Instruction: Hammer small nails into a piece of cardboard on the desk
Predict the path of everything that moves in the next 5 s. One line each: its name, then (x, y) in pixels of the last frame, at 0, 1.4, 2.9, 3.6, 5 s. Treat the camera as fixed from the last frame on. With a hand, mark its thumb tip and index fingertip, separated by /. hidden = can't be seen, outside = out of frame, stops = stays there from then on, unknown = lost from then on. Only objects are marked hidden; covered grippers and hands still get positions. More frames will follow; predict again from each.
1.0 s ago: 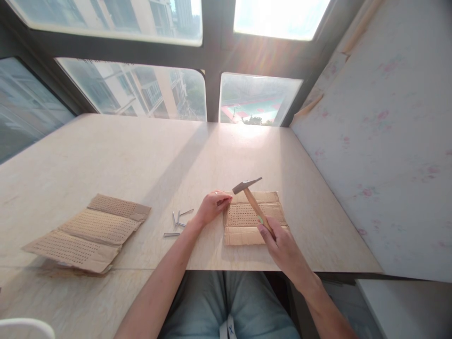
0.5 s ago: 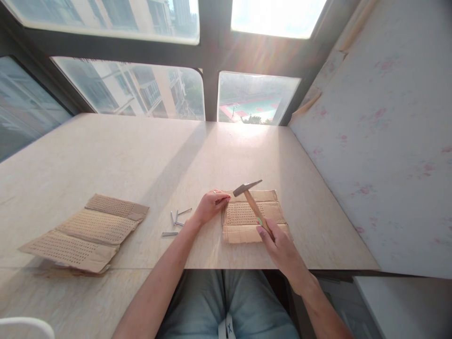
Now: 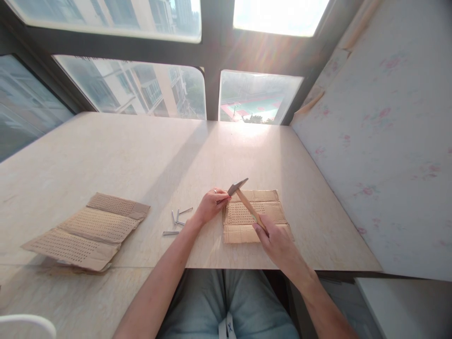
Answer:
wooden-handled hammer: (249, 206) (258, 204) (263, 221) (263, 222) (264, 224)
left hand: (231, 198)/(230, 205) (229, 197)/(232, 195) (232, 197)/(233, 194) (231, 199)/(233, 200) (234, 196)/(234, 193)

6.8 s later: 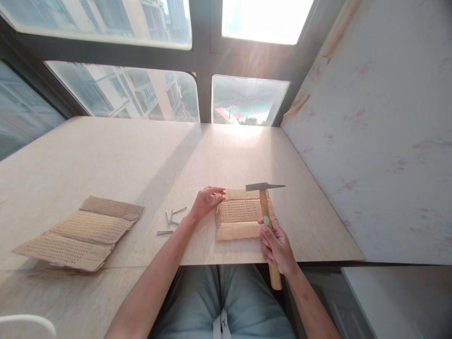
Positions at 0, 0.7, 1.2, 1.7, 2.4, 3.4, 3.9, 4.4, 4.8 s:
wooden-handled hammer: (267, 222) (270, 227) (270, 227) (270, 227) (270, 227) (267, 229) (267, 234) (269, 263) (271, 264)
flat perforated cardboard piece: (244, 215) (244, 215) (244, 215) (244, 215) (244, 215) (244, 215) (250, 224) (250, 242) (251, 242)
left hand: (226, 198)/(226, 190) (223, 196)/(224, 187) (224, 199)/(225, 191) (225, 199)/(224, 195) (220, 191)/(220, 195) (223, 194)/(228, 191) (224, 205)/(228, 203) (212, 217)/(215, 223) (223, 223)/(222, 227)
right hand: (263, 225)/(260, 225) (266, 228)/(263, 227) (266, 229)/(262, 228) (265, 229)/(262, 228) (265, 229)/(262, 228) (261, 228)/(261, 231) (255, 240)/(257, 231) (259, 274)/(262, 247) (262, 272)/(263, 251)

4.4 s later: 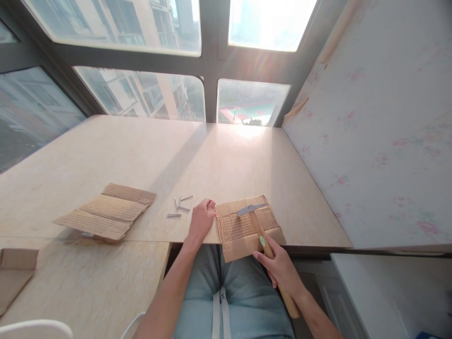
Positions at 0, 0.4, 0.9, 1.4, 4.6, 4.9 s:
wooden-handled hammer: (263, 244) (268, 246) (306, 246) (299, 221) (316, 195) (316, 195)
flat perforated cardboard piece: (248, 227) (249, 227) (240, 223) (236, 220) (196, 198) (221, 211)
blue plastic bottle: (431, 336) (431, 336) (431, 336) (431, 336) (245, 204) hidden
left hand: (215, 203)/(217, 208) (224, 207)/(223, 212) (217, 201)/(217, 204) (212, 199)/(213, 203) (149, 188)/(149, 186) (184, 185)/(186, 185)
right hand: (254, 251)/(258, 232) (256, 250)/(259, 235) (277, 229)/(277, 228) (279, 208)/(281, 206) (233, 185)/(238, 185) (233, 169)/(235, 175)

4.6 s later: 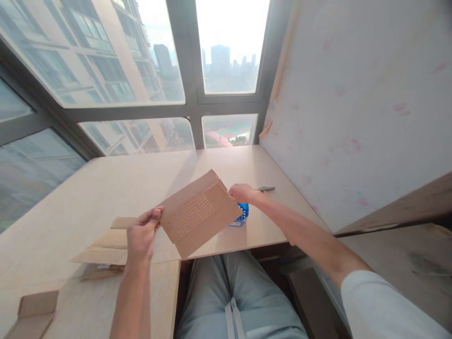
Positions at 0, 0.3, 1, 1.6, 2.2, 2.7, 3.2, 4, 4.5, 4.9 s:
wooden-handled hammer: (267, 191) (267, 191) (267, 191) (267, 191) (267, 191) (268, 200) (266, 194) (215, 164) (214, 179) (214, 181)
flat perforated cardboard piece: (198, 213) (219, 219) (235, 210) (239, 210) stops
small steel nail: hidden hidden hidden hidden (213, 194) (221, 196) (221, 197) (221, 199) stops
left hand: (163, 210)/(161, 210) (189, 203)/(189, 204) (208, 191)/(207, 194) (214, 200)/(216, 203) (215, 195)/(214, 193) (222, 195)/(222, 195) (222, 196)/(222, 196) (222, 198)/(219, 191) (223, 199)/(221, 200) (222, 199)/(222, 202)
right hand: (227, 199)/(230, 198) (224, 186)/(227, 191) (248, 196)/(250, 197) (253, 197)/(255, 197) (269, 192)/(269, 194) (274, 215)/(280, 210) (276, 210)/(276, 211) (248, 203)/(244, 199) (247, 212)/(241, 211) (247, 214)/(241, 212)

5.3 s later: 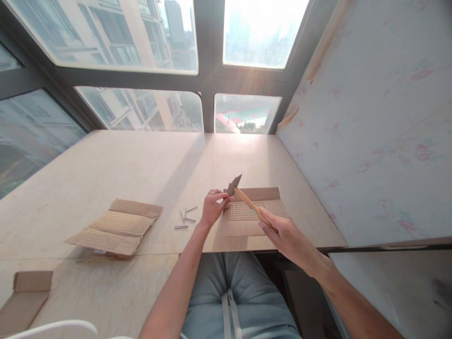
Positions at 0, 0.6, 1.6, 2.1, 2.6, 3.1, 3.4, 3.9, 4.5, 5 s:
wooden-handled hammer: (251, 205) (256, 212) (280, 199) (281, 200) (280, 201) (280, 198) (283, 199) (260, 197) (256, 203) (254, 203)
left hand: (233, 197)/(231, 198) (231, 196)/(230, 195) (225, 193)/(221, 195) (230, 200)/(225, 203) (230, 189)/(228, 190) (233, 190)/(232, 191) (234, 192)/(234, 193) (234, 193)/(236, 197) stops
right hand: (262, 222)/(253, 214) (260, 221)/(254, 209) (273, 205)/(275, 204) (271, 204)/(276, 204) (272, 205)/(276, 205) (272, 204)/(275, 202) (274, 203)/(279, 202) (270, 214)/(267, 215) (265, 219)/(259, 217) (265, 221)/(258, 218)

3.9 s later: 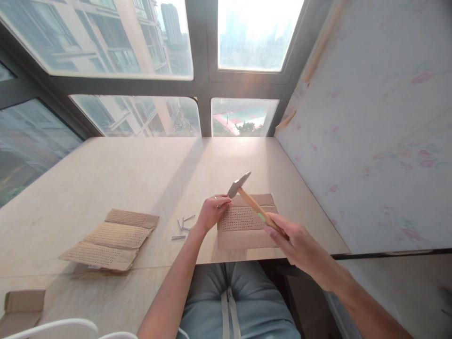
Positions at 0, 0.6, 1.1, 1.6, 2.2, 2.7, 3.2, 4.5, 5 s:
wooden-handled hammer: (258, 208) (254, 214) (251, 214) (265, 210) (293, 244) (290, 247) (292, 250) (300, 253) (295, 256)
small steel nail: (179, 237) (179, 237) (179, 237) (179, 237) hidden hidden hidden (238, 200) (239, 203)
left hand: (232, 203)/(234, 206) (231, 204)/(234, 208) (231, 204)/(234, 207) (230, 206)/(229, 198) (183, 234)/(184, 228) (178, 237)/(180, 238) (174, 236)/(176, 238) (235, 203)/(242, 200) (239, 201)/(237, 202)
right hand: (268, 227)/(265, 227) (264, 232)/(257, 229) (263, 233)/(256, 230) (274, 233)/(268, 225) (290, 264)/(285, 248) (286, 266)/(282, 249) (288, 269)/(284, 255) (298, 266)/(288, 255) (292, 269)/(283, 257)

